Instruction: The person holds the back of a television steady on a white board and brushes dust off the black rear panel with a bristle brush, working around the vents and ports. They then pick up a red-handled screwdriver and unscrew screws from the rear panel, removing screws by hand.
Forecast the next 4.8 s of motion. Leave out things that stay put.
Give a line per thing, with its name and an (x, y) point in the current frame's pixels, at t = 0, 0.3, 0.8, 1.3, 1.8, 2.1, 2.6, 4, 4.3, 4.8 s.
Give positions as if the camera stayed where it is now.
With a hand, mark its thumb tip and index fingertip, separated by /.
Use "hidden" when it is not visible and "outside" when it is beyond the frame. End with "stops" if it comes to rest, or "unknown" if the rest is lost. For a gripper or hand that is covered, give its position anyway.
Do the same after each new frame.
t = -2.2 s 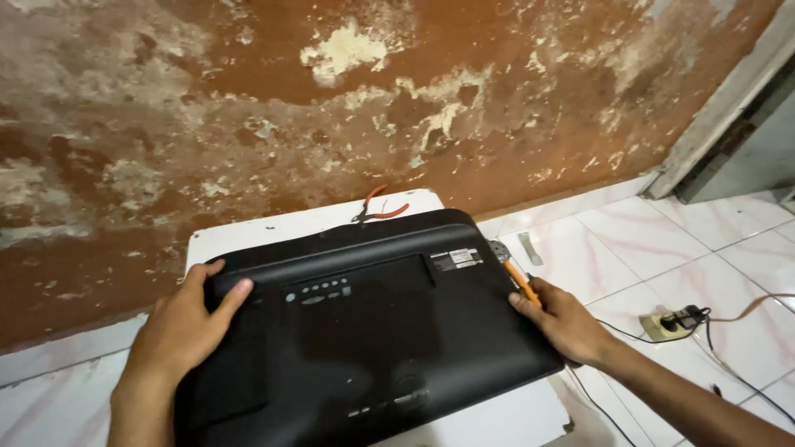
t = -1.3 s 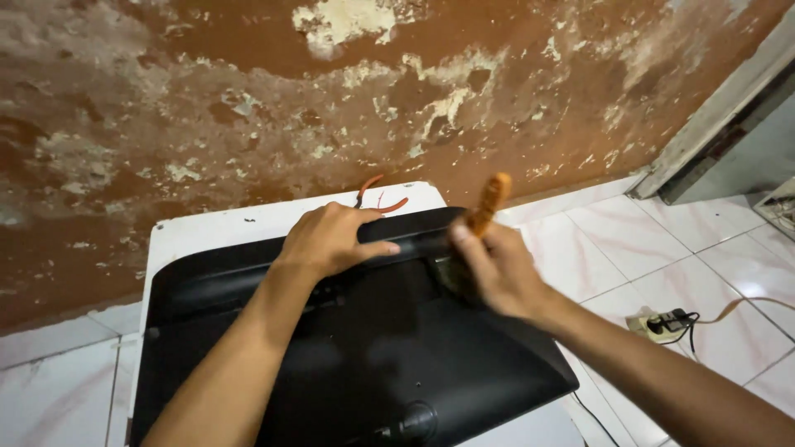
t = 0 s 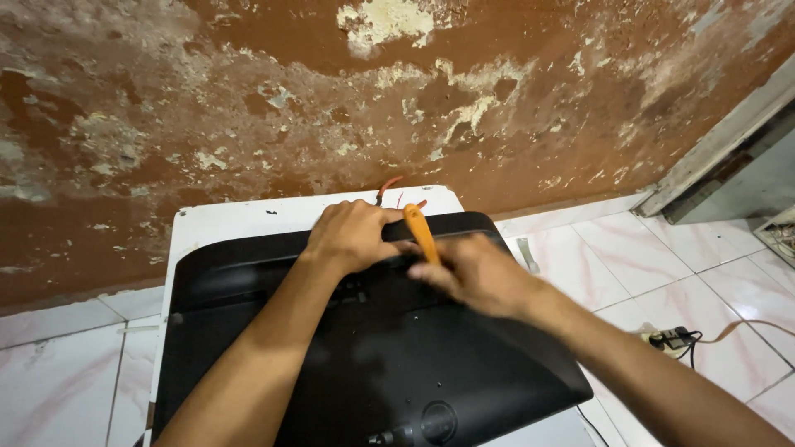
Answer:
orange-handled bristle brush: (430, 252) (416, 264) (458, 253) (497, 287) (539, 312) (545, 327) (534, 290) (426, 258) (428, 274) (525, 234)
left hand: (415, 247)/(404, 226) (403, 246)/(399, 231) (411, 247)/(401, 222) (411, 254)/(399, 217) (413, 254)/(401, 219) (410, 255)/(400, 219) (411, 251)/(398, 215) (394, 215)/(381, 235) (398, 225)/(398, 220) (404, 246)/(401, 216)
right hand: (411, 269)/(432, 275) (405, 286)/(424, 287) (447, 274)/(469, 285) (470, 303)/(471, 291) (532, 345)/(522, 336) (535, 365)/(519, 350) (538, 315)/(539, 315) (420, 261)/(418, 258) (432, 271)/(418, 256) (501, 246)/(501, 227)

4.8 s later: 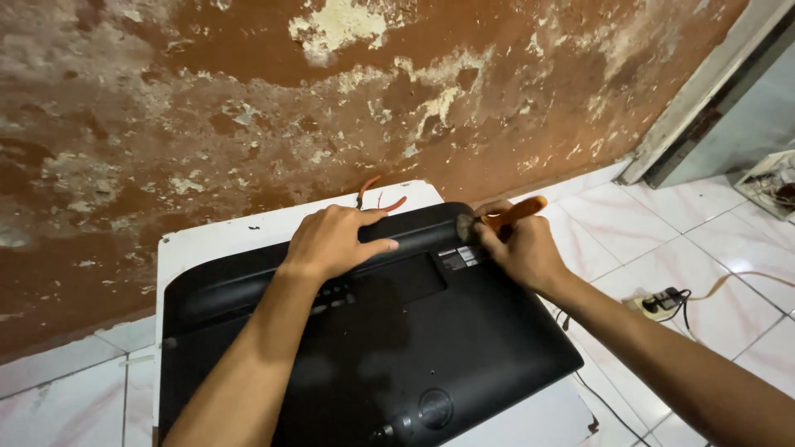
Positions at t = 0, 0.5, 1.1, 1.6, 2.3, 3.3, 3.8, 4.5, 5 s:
orange-handled bristle brush: (502, 219) (483, 273) (502, 347) (477, 386) hidden (465, 340) (483, 368) (498, 411) (498, 351)
right hand: (481, 233)/(479, 216) (469, 273)/(463, 266) (480, 373)/(474, 370) (460, 372)/(443, 361) outside (449, 355)/(431, 355) (473, 361)/(453, 358) (500, 420)/(467, 435) (492, 331)/(470, 310)

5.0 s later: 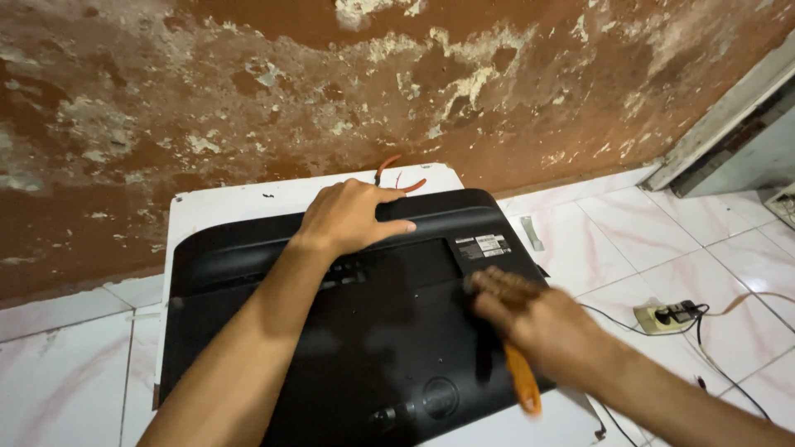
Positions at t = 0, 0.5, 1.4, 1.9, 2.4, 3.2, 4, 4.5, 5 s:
orange-handled bristle brush: (509, 348) (504, 360) (469, 305) (480, 346) (498, 353) (466, 332) (384, 302) (369, 404) (451, 281)
right hand: (505, 327)/(485, 302) (482, 383)/(453, 369) (448, 313)/(429, 306) (468, 335)/(449, 320) (462, 370)/(457, 373) (463, 335)/(431, 312) (385, 311)/(380, 318) (364, 422)/(346, 415) (420, 277)/(417, 264)

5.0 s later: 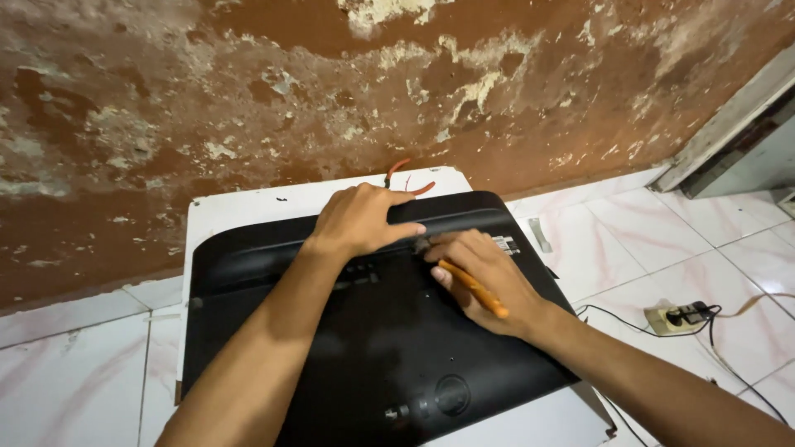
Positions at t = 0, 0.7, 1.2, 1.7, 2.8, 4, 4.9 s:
orange-handled bristle brush: (460, 276) (425, 306) (433, 305) (433, 305) (415, 308) (464, 309) (449, 431)
right hand: (428, 273)/(425, 261) (420, 324)/(426, 258) (533, 332)/(551, 336) (485, 340)/(499, 353) (444, 342)/(423, 287) (469, 320)/(442, 271) (438, 411)/(420, 373)

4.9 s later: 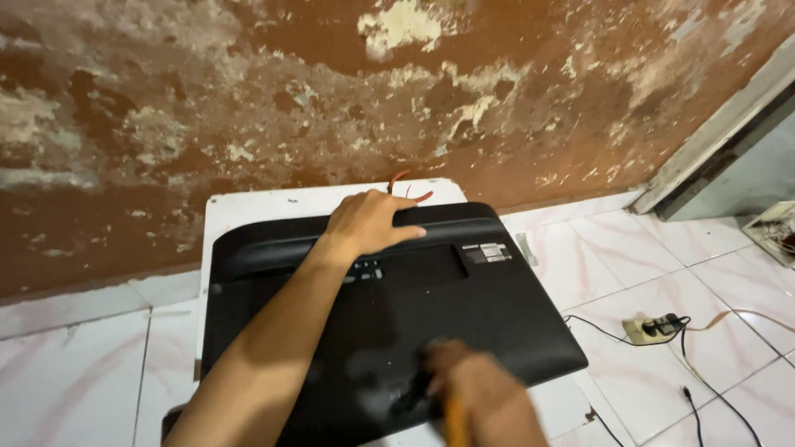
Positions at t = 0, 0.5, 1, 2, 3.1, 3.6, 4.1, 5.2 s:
orange-handled bristle brush: (452, 404) (414, 423) (572, 345) (513, 214) (426, 171) (453, 177) (443, 230) (385, 273)
left hand: (415, 236)/(412, 205) (413, 235)/(410, 206) (416, 234)/(411, 204) (411, 225)/(405, 199) (404, 204)/(396, 195) (405, 219)/(394, 196) (403, 190)/(394, 210) (389, 170)/(399, 198)
right hand: (440, 393)/(425, 357) (399, 425)/(392, 410) (545, 355)/(541, 329) (499, 220)/(493, 218) (432, 190)/(434, 186) (445, 189)/(452, 187) (424, 224)/(419, 212) (381, 261)/(367, 258)

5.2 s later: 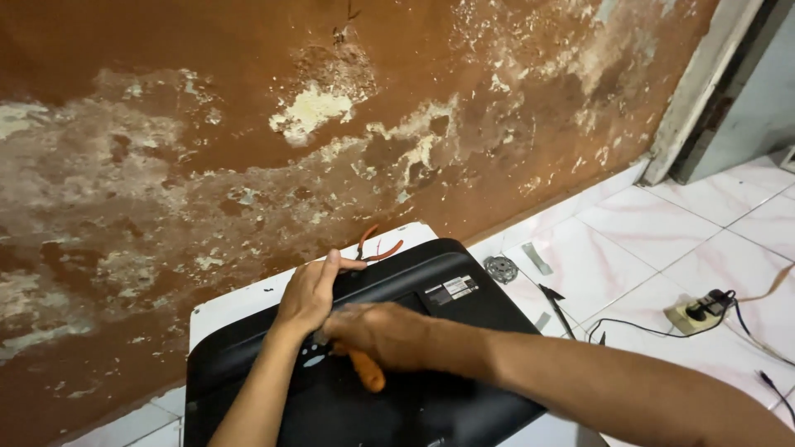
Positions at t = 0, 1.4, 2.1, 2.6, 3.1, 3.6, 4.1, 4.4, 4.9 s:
orange-handled bristle brush: (352, 356) (357, 294) (352, 248) (363, 240) (320, 269) (347, 264) (369, 299) (336, 338) (354, 334)
left hand: (334, 253)/(361, 270) (258, 239)/(327, 229) (228, 244)/(296, 204) (224, 246)/(293, 206) (230, 246)/(318, 221) (233, 243)/(318, 222) (315, 239)/(330, 235) (294, 236)/(330, 236) (293, 235)/(331, 237)
right hand: (343, 347)/(332, 345) (360, 298)/(354, 291) (334, 276)/(333, 265) (348, 250)/(345, 237) (296, 273)/(279, 260) (345, 263)/(313, 242) (350, 312)/(348, 303) (326, 350)/(324, 341) (338, 341)/(334, 339)

